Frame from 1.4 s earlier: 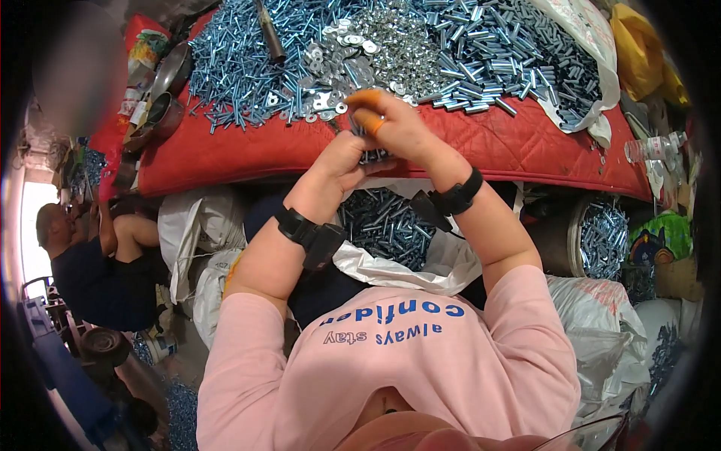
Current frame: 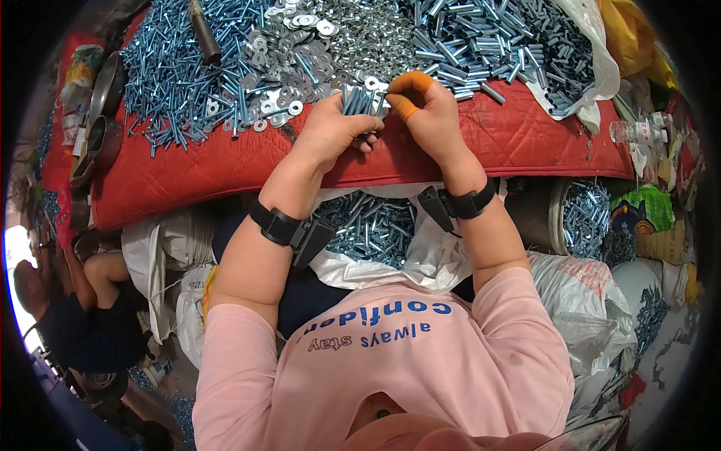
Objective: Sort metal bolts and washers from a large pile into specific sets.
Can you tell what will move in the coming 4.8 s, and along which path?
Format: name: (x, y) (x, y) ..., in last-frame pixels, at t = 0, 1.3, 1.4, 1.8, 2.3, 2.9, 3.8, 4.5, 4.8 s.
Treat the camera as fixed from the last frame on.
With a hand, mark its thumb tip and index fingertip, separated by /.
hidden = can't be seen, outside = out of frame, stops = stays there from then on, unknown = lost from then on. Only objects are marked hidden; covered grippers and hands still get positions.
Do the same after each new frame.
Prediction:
bunch of blue steel bolts: (360, 104) (347, 95) (344, 91) (344, 97) (353, 102) (350, 102) (351, 106) (347, 102) (354, 101)
metal anchor sleeve: hidden (399, 84) (392, 89) (375, 105) (383, 115) (379, 115) (382, 119) hidden hidden
left hand: (379, 122)/(374, 111) (372, 105)/(368, 98) (369, 99)/(367, 94) (368, 107)/(360, 102) (372, 118)/(365, 109) (369, 116)/(365, 111) (372, 122)/(365, 113) (368, 117)/(364, 107) (376, 113)/(372, 103)
right hand: (387, 99)/(390, 90) (412, 77)/(412, 69) (402, 87)/(401, 78) (399, 96)/(398, 85) (400, 105)/(394, 91) (400, 97)/(401, 86) (403, 102)/(403, 95) (383, 84)/(385, 72) (388, 104)/(389, 90)

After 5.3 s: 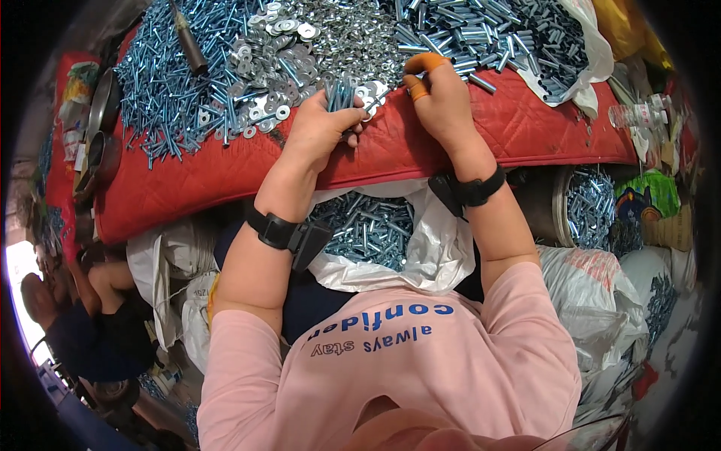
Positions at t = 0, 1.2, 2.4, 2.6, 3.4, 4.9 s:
right hand: (411, 77)/(411, 69) (395, 90)/(395, 82) (394, 96)/(395, 84) (393, 99)/(393, 90) (369, 91)/(374, 82) (412, 76)/(409, 65)

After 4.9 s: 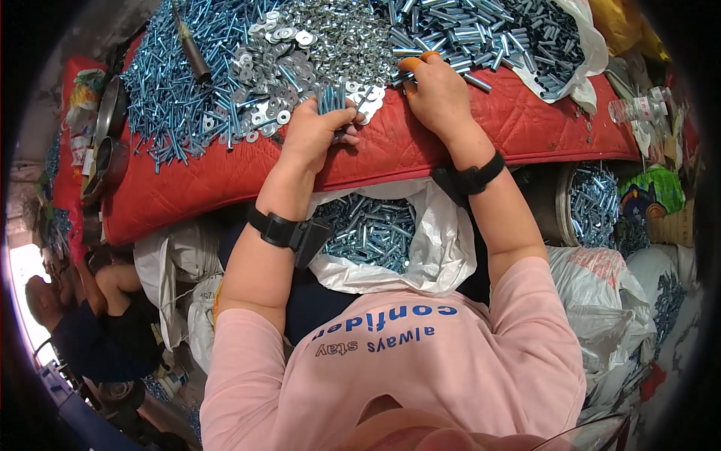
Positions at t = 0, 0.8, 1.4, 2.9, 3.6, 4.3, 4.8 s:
bunch of blue steel bolts: (331, 101) (345, 101) (251, 183) (222, 306) stops
metal anchor sleeve: (403, 77) (375, 109) (279, 174) (232, 294) stops
left hand: (352, 109)/(350, 105) (361, 111)/(362, 106) (273, 187)/(274, 175) (239, 302)/(231, 295) stops
right hand: (409, 79)/(405, 68) (392, 84)/(392, 72) (407, 74)/(404, 53) (230, 98)/(215, 86) (251, 82)/(239, 68) (273, 69)/(264, 55) (273, 66)/(264, 51)

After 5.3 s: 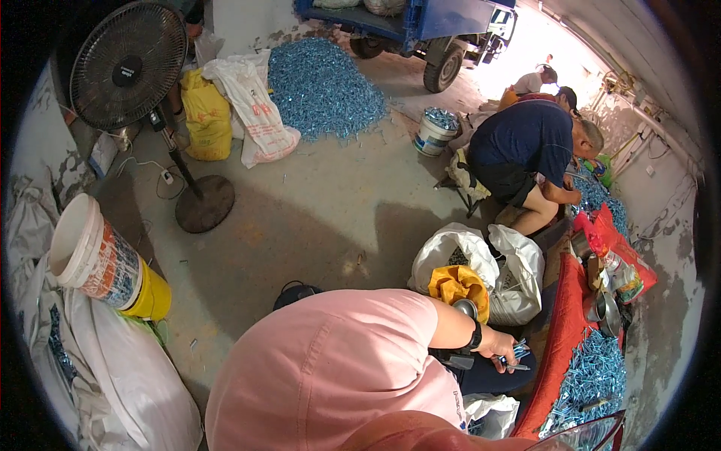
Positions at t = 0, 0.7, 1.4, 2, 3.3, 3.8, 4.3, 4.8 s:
right hand: (559, 442)/(565, 442) (554, 446)/(560, 446) (547, 450)/(552, 450) (543, 423)/(547, 425) (547, 423)/(551, 427) (546, 427)/(550, 431) (543, 432)/(547, 437) (539, 438)/(542, 443)

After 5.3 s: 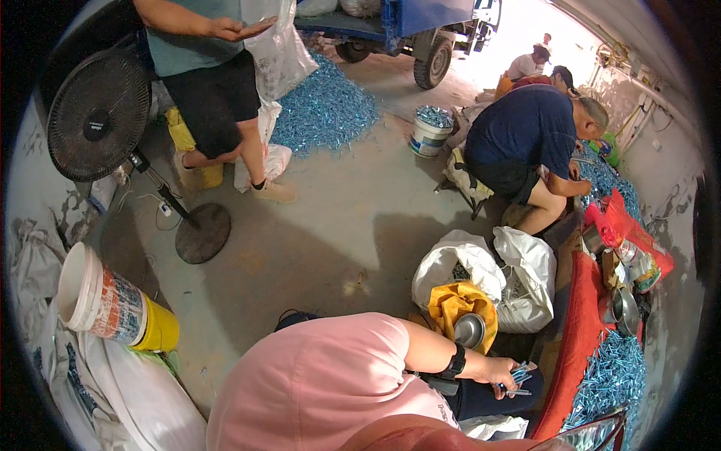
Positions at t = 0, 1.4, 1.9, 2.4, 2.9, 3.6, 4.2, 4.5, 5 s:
bunch of blue steel bolts: (520, 374) (513, 390) (511, 388) (546, 377) (565, 371) (528, 358) (522, 362) (522, 367) (523, 377)
metal anchor sleeve: (520, 392) (512, 407) (512, 405) hidden hidden (530, 373) (520, 376) (519, 381) (523, 395)
flat silver washer: hidden (488, 208) (488, 208) (488, 208) (526, 294) (551, 332) outside outside outside
left hand: (517, 390)/(518, 383) (510, 402)/(510, 400) (507, 400)/(510, 397) (524, 354)/(530, 349) (536, 293)/(575, 316) (527, 371)/(528, 366) (519, 376)/(521, 370) (519, 379)/(522, 375) (520, 393)/(521, 388)
right hand: outside outside outside/(578, 449) (595, 298)/(605, 281) (598, 306)/(595, 300) (589, 360)/(586, 353) outside outside outside

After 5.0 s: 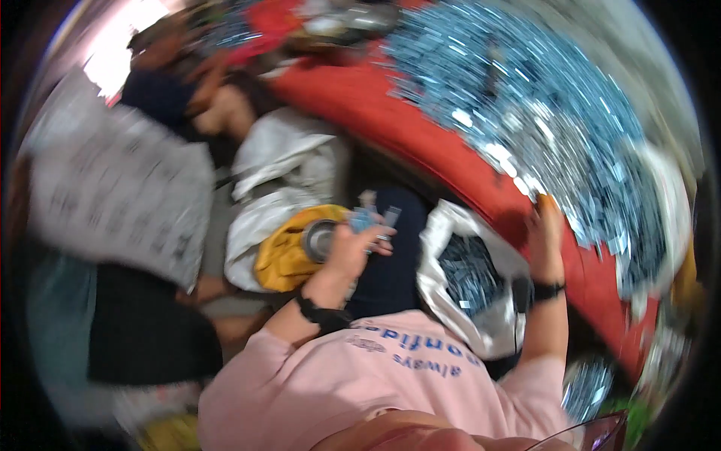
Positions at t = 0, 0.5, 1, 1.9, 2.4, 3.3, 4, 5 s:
bunch of blue steel bolts: (362, 221) (354, 220) (362, 236) (374, 230) (380, 227) (514, 177) (519, 184) (518, 186)
metal anchor sleeve: (389, 220) (380, 218) hidden hidden hidden (524, 194) (529, 203) (527, 207)
flat silver washer: (508, 183) (483, 171) (402, 170) hidden hidden hidden hidden hidden
left hand: (383, 228)/(379, 220) (369, 228)/(369, 221) (358, 246)/(361, 240) (182, 374)/(195, 367) (372, 236)/(373, 220) (521, 190)/(519, 187) (523, 199)/(523, 195) (522, 202)/(523, 197)
right hand: (539, 195)/(534, 196) (474, 174)/(474, 180) (225, 234)/(220, 229) (250, 305)/(228, 293) (309, 279)/(277, 256) (556, 204)/(552, 202) (542, 201)/(542, 194) (544, 206)/(544, 206)

